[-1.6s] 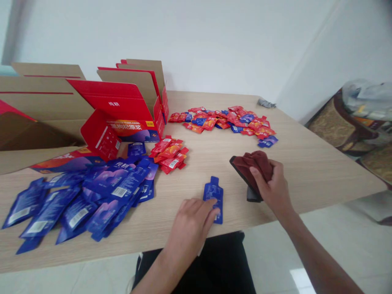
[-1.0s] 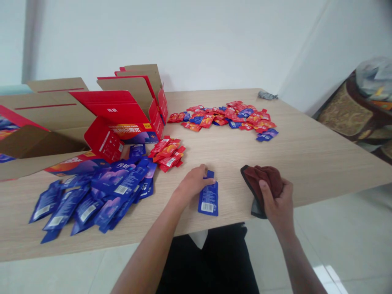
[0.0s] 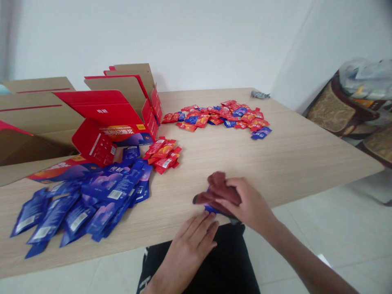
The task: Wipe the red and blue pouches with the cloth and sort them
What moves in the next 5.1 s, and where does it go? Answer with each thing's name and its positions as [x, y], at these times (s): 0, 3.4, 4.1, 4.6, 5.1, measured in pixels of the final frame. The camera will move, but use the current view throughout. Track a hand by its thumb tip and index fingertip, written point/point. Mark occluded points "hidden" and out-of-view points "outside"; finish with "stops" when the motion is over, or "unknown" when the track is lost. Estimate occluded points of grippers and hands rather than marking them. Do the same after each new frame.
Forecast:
brown cloth: [219, 194] [254, 179] [266, 180] [278, 179] [284, 181]
left hand: [213, 241]/[219, 226] [59, 246]/[66, 239] [251, 148]/[248, 146] [263, 143]/[261, 137] [261, 146]/[259, 141]
right hand: [223, 198]/[227, 187] [250, 173]/[259, 170] [274, 177]/[274, 169] [288, 181]/[284, 171] [295, 179]/[289, 170]

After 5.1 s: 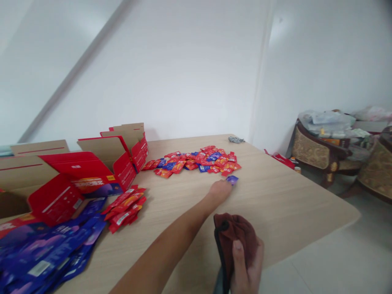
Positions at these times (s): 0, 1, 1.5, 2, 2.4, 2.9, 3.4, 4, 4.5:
brown cloth: [233, 243] [236, 244] [234, 243] [193, 249] [160, 254] [154, 224] [141, 251] [184, 230] [200, 244]
blue pouch: [232, 180] [198, 211] [143, 262] [139, 267] [137, 268] [135, 267] [128, 283] [138, 264] [101, 284]
left hand: [233, 194]/[231, 187] [185, 211]/[188, 213] [130, 280]/[142, 261] outside/[136, 286] outside outside outside outside outside
right hand: [239, 240]/[243, 226] [237, 242]/[248, 230] [231, 243]/[249, 235] unknown

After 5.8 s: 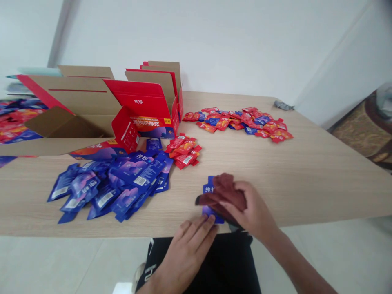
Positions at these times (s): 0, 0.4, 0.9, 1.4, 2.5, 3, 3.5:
brown cloth: [222, 196] [210, 173] [210, 185] [250, 185] [262, 191] [265, 192] [268, 194]
blue pouch: [211, 198] [211, 202] [211, 207] [211, 200] [106, 176] [112, 177] hidden
left hand: [211, 243]/[218, 229] [204, 242]/[215, 229] [205, 242]/[215, 231] [219, 241]/[220, 216] [102, 192]/[113, 180] [117, 192]/[118, 180] [185, 194]/[186, 199]
right hand: [227, 202]/[233, 191] [213, 177]/[215, 169] [213, 190]/[214, 181] [248, 183]/[262, 176] [258, 187]/[265, 187] unknown

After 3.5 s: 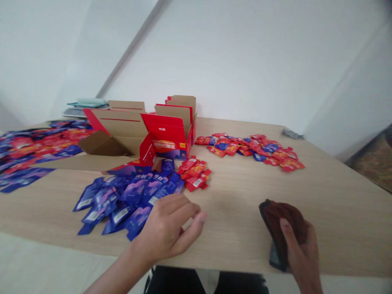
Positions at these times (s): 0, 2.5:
brown cloth: [282, 228] [309, 230]
blue pouch: [260, 157] [263, 170]
left hand: [200, 214]/[200, 220] [260, 168]/[255, 163]
right hand: [283, 220]/[291, 221] [320, 229]/[311, 217]

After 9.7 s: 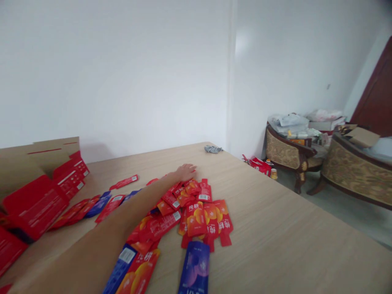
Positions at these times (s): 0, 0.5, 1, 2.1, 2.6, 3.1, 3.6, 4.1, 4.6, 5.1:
heap of red and blue pouches: [173, 204] [167, 213] [163, 219] stops
left hand: [198, 178]/[198, 172] [191, 177]/[191, 171] [110, 281]/[100, 278] unknown

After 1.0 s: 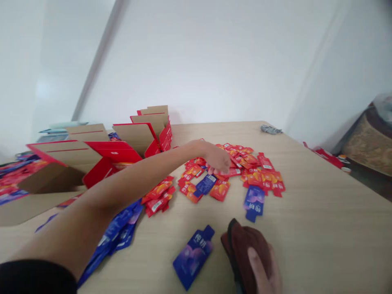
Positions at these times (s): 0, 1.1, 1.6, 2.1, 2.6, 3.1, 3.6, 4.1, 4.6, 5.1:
brown cloth: [246, 252] [199, 256] [205, 219] [199, 234] [237, 237] [243, 246] [242, 246] [241, 246] [178, 276] [193, 225]
blue pouch: [194, 256] [190, 264] [194, 259] [191, 265] [198, 257] [191, 277] [180, 266] [182, 270] [172, 276] [176, 275]
left hand: [227, 174]/[220, 173] outside outside outside outside/[194, 274] outside/[190, 286] [163, 266]/[165, 246] outside outside outside
right hand: [253, 247]/[255, 238] [195, 270]/[208, 251] [204, 222]/[208, 213] [199, 240]/[202, 229] [235, 239]/[253, 229] [242, 245]/[260, 240] [242, 245]/[260, 240] [240, 244]/[259, 240] [183, 285]/[192, 269] [190, 234]/[195, 223]

